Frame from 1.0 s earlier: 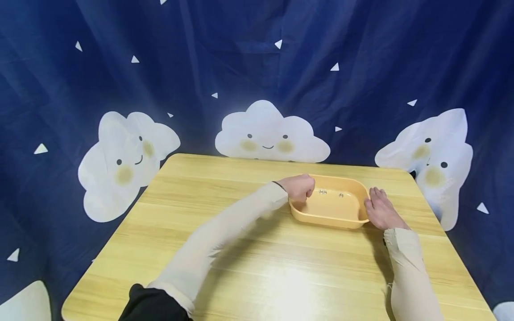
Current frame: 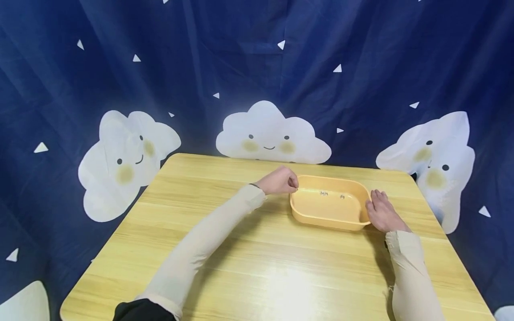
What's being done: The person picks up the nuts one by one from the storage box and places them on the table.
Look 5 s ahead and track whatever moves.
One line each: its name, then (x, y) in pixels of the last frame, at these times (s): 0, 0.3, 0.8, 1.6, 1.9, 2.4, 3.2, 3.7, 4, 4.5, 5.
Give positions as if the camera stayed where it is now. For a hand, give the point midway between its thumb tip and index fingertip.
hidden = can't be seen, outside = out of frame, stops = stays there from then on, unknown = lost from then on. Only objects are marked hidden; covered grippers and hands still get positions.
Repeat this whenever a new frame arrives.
small silver hex nut: (296, 189) (292, 188) (280, 193) hidden hidden hidden (270, 198) stops
left hand: (296, 191) (293, 190) (280, 193) (269, 198) (268, 199) (269, 200) (270, 186) (265, 176) (269, 176) (282, 182) (291, 183)

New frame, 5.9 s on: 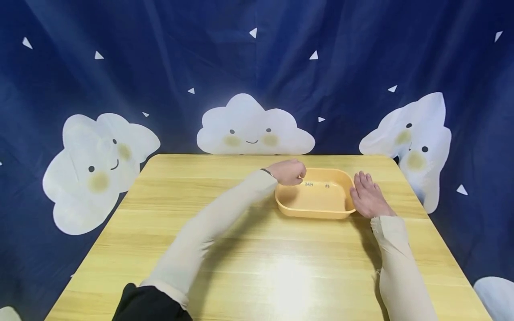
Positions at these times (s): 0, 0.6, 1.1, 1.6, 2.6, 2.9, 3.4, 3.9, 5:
small silver hex nut: (308, 184) (308, 184) hidden hidden hidden hidden hidden hidden (282, 182)
left hand: (297, 180) (304, 184) (311, 191) (311, 193) (309, 194) (307, 192) (306, 191) (302, 190) (281, 183)

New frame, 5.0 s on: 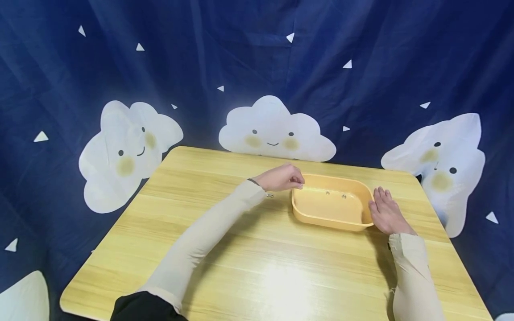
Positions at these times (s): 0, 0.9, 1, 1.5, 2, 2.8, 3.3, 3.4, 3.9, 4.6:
small silver hex nut: (302, 186) (270, 189) (268, 191) (259, 198) stops
left hand: (302, 187) (270, 190) (267, 192) (260, 199) (258, 201) (255, 199) (254, 196) (253, 192) (255, 181) (271, 181)

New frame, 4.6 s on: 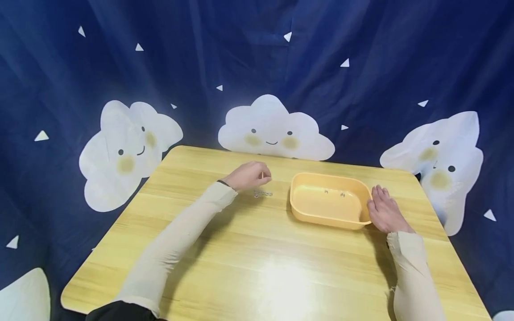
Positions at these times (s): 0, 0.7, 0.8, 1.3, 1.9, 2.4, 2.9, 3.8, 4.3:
left hand: (269, 179) (311, 181) (315, 184) (328, 198) (334, 203) (331, 201) (328, 203) stops

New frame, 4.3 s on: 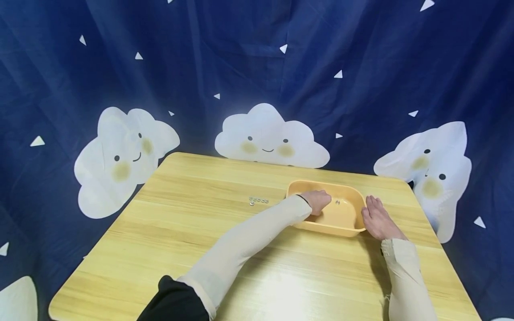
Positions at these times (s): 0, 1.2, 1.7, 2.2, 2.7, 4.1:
left hand: (321, 208) (319, 210) (319, 210) (320, 211) (318, 212) (307, 200)

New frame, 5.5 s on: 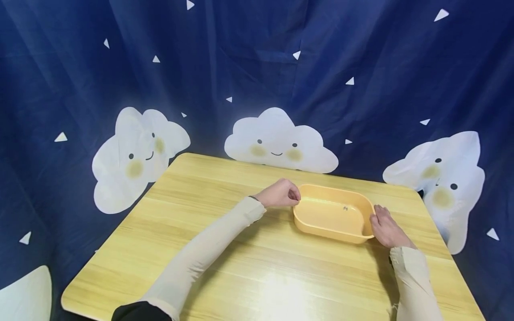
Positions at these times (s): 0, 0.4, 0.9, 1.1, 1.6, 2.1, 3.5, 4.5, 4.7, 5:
small silver hex nut: (299, 202) (291, 203) (280, 204) (276, 206) (265, 206) stops
left hand: (298, 203) (290, 204) (279, 205) (275, 206) (265, 207) (264, 208) (274, 183) (317, 197) (324, 204) (329, 211)

